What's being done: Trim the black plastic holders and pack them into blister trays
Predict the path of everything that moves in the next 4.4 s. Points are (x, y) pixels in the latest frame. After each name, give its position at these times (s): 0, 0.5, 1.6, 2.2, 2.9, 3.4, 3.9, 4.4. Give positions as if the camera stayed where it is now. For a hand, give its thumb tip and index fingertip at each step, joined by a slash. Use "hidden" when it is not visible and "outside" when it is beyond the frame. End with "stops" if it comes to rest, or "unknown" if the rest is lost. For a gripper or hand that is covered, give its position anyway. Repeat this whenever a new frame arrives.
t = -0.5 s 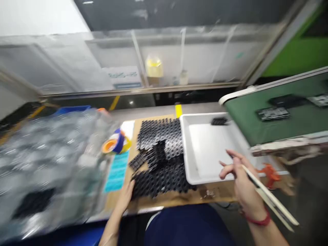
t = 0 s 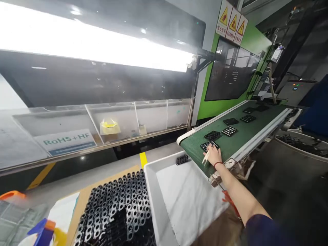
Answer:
cream utility knife: (206, 157) (184, 220) outside outside outside outside outside outside
black plastic holder: (209, 146) (162, 191) outside outside outside outside outside outside
right hand: (203, 145)/(205, 143) (167, 194)/(172, 195) outside outside outside outside outside outside

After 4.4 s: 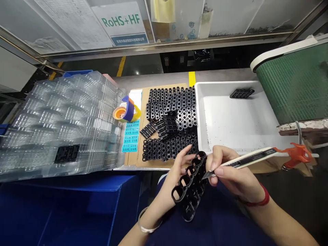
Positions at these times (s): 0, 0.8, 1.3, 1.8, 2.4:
cream utility knife: (242, 162) (285, 160) (288, 166) (284, 156) (267, 177)
black plastic holder: (190, 186) (199, 181) hidden hidden (200, 177)
left hand: (198, 178)/(191, 149) (210, 195)/(199, 166) unknown
right hand: (214, 170)/(217, 171) (243, 159)/(247, 163) (237, 163)/(241, 167) (237, 156)/(243, 158) (216, 169)/(229, 172)

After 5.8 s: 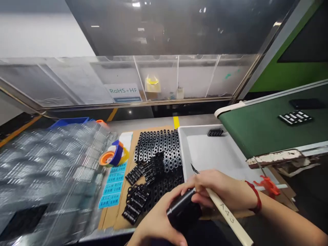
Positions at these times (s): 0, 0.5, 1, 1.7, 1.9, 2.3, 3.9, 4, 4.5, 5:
cream utility knife: (223, 208) (211, 231) (219, 223) (218, 226) (218, 224) (214, 212) (207, 223) (213, 212) (203, 193) (191, 200)
black plastic holder: (183, 211) (179, 235) (176, 244) (176, 245) (177, 245) (162, 229) (161, 224) (159, 216) (146, 215) (159, 218)
left hand: outside/(191, 188) outside/(185, 209) outside/(180, 212) outside/(185, 214) outside/(185, 213) outside/(170, 201) (142, 223)/(170, 209) (137, 236)/(161, 198) (127, 206)/(162, 184) (141, 199)/(175, 189)
right hand: (193, 197)/(204, 197) (179, 210)/(195, 210) (189, 213)/(187, 212) (189, 218)/(191, 224) (188, 215)/(190, 221) (197, 210)/(199, 215) (184, 210)/(185, 214) (193, 197)/(195, 200) (185, 196)/(189, 199) (174, 204)/(180, 215)

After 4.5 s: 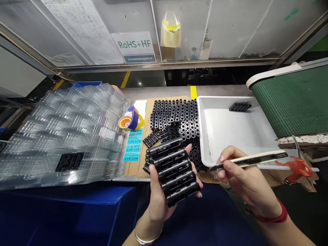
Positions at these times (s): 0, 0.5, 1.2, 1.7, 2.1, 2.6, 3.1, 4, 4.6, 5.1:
cream utility knife: (250, 161) (229, 166) (229, 164) (226, 162) (242, 184) (226, 210) (242, 207) (252, 168) (246, 140) (231, 114)
black plastic holder: (174, 172) (186, 176) (189, 179) (188, 177) (172, 171) (172, 173) (172, 173) (143, 153) (159, 155) (155, 158)
left hand: (154, 161)/(189, 147) (166, 157)/(202, 153) (175, 157)/(217, 179) (175, 157)/(216, 181) (155, 167)/(181, 154) (157, 180)/(199, 174) (157, 174)/(202, 179) (152, 163)/(141, 147) (162, 157)/(155, 147) unknown
right hand: (223, 160)/(223, 165) (207, 167)/(210, 177) (206, 168)/(213, 180) (206, 166)/(212, 177) (218, 176)/(211, 176) (206, 195)/(196, 191) (208, 191)/(202, 188) (222, 156)/(218, 158) (239, 127)/(239, 130) (229, 104)/(231, 103)

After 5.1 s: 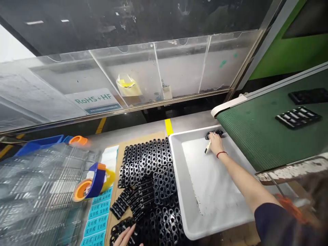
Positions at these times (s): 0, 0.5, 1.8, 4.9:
cream utility knife: (208, 146) (209, 172) hidden hidden
black plastic holder: (214, 134) (196, 169) outside outside
right hand: (203, 136)/(205, 134) (195, 166)/(204, 165) outside unknown

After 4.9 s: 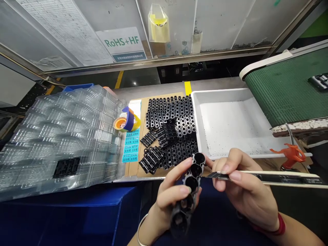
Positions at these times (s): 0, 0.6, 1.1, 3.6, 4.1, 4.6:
cream utility knife: (269, 178) (249, 222) (248, 223) (289, 89) (270, 97) (222, 155)
black plastic holder: (188, 195) (183, 192) (182, 190) hidden hidden hidden
black plastic holder: (320, 82) (320, 82) (320, 82) (320, 82) (300, 75) (209, 151)
left hand: (196, 196)/(178, 182) (197, 195)/(185, 168) (199, 192)/(183, 168) unknown
right hand: (230, 171)/(229, 178) (210, 193)/(206, 205) (208, 194)/(206, 207) (292, 78)/(297, 76) (266, 90)/(272, 84) (207, 170)/(214, 143)

